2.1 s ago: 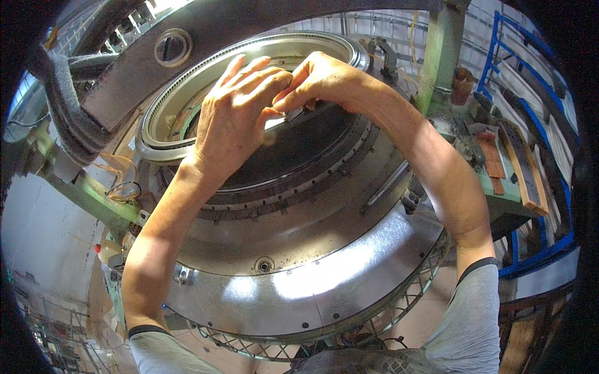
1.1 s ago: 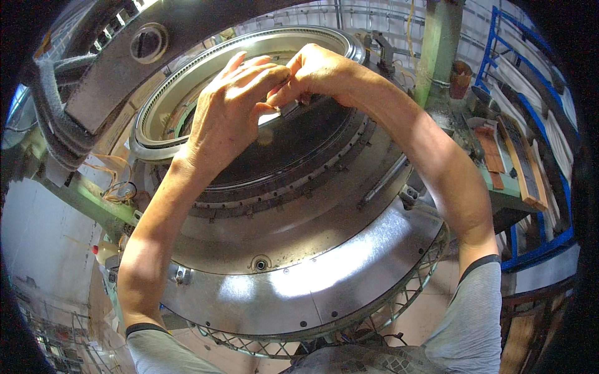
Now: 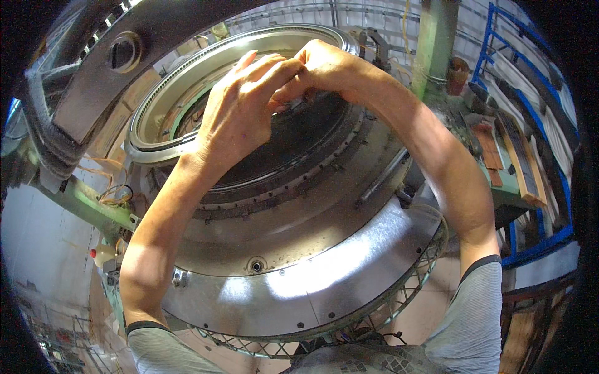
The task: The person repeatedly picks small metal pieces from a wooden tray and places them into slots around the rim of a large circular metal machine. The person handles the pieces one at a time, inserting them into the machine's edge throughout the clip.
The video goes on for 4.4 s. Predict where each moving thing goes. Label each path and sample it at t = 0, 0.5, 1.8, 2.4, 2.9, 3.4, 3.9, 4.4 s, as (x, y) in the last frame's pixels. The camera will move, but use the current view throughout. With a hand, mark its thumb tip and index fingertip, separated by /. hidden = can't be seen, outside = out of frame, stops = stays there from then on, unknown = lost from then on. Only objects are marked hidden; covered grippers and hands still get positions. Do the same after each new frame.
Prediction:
bunch of small flat metal pieces: hidden hidden hidden hidden hidden (267, 123) (256, 199) (285, 223)
left hand: (267, 96)/(307, 55) (274, 104)/(285, 65) (280, 115)/(278, 91) (277, 114)/(272, 88) (276, 117)/(268, 95) (291, 136)/(277, 114) (281, 215)/(264, 194) (292, 230)/(289, 214)
right hand: (278, 100)/(281, 96) (279, 93)/(278, 91) (277, 95)/(277, 91) (278, 96)/(280, 89) (289, 99)/(289, 91) (313, 126)/(312, 120) (272, 221)/(265, 205) (286, 119)/(272, 97)

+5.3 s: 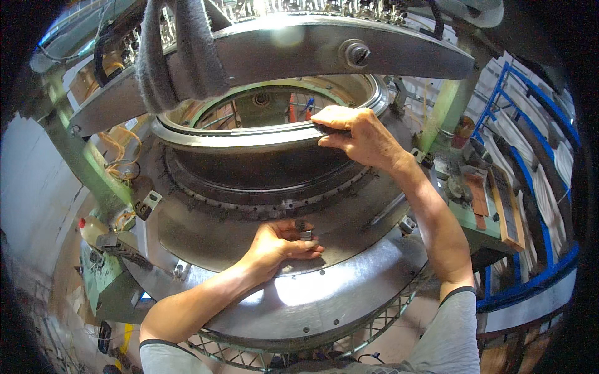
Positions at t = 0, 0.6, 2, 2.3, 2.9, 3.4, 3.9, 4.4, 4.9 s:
bunch of small flat metal pieces: (306, 235) (307, 235) (298, 225) (292, 223) (295, 219) (292, 213) (290, 220) stops
small thin metal piece: hidden hidden hidden hidden hidden (301, 207) (339, 129) stops
left hand: (312, 242)/(311, 231) (314, 242)/(313, 229) (296, 215)/(301, 208) (291, 214)/(295, 207) (292, 215)/(294, 211) (285, 208)/(288, 201) (298, 225)/(296, 213) (299, 228)/(297, 217) (299, 228)/(296, 218)
right hand: (322, 142)/(316, 120) (324, 141)/(315, 118) (323, 193)/(321, 186) (305, 225)/(306, 222) (302, 224)/(306, 224) (306, 212)/(309, 209) (345, 136)/(346, 133) (343, 138)/(343, 137) (335, 134)/(341, 130)

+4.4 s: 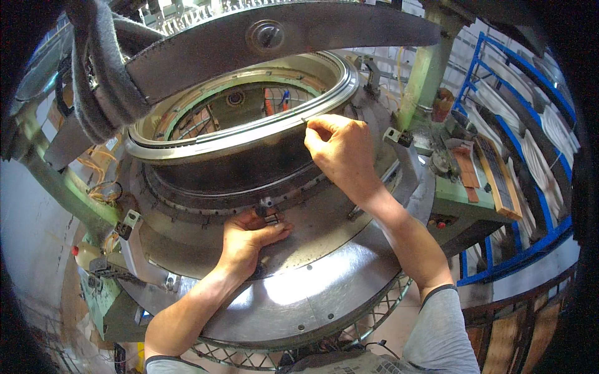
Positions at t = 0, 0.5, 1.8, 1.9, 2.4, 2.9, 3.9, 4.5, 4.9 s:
bunch of small flat metal pieces: (271, 219) (271, 219) (277, 225) (277, 226) (288, 225) (286, 227) (313, 242) (156, 190) (143, 146)
left hand: (280, 225)/(277, 215) (281, 225)/(276, 215) (272, 236)/(272, 217) (280, 238)/(276, 215) (291, 235)/(281, 220) (289, 235)/(280, 231) (310, 250)/(304, 241) (172, 224)/(164, 211) (150, 162)/(156, 148)
right hand: (311, 128)/(312, 127) (302, 124)/(309, 119) (441, 223)/(438, 219) (438, 220)/(435, 218) (436, 222)/(436, 215) (437, 224)/(436, 220) (353, 250)/(351, 235) (174, 224)/(168, 202) (141, 157)/(147, 141)

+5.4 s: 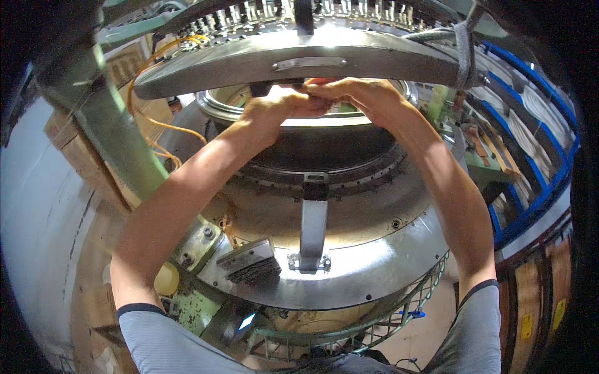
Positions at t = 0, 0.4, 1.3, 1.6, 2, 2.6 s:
left hand: (318, 101)/(319, 96) (302, 111)/(304, 107) (295, 108)/(301, 106) (306, 113)/(316, 111) (304, 113)/(318, 113) (313, 118)/(325, 117)
right hand: (324, 91)/(314, 87) (321, 113)/(318, 111) (319, 116)/(318, 112) (321, 117)/(318, 113) (323, 115)/(319, 113) (331, 115)/(328, 111)

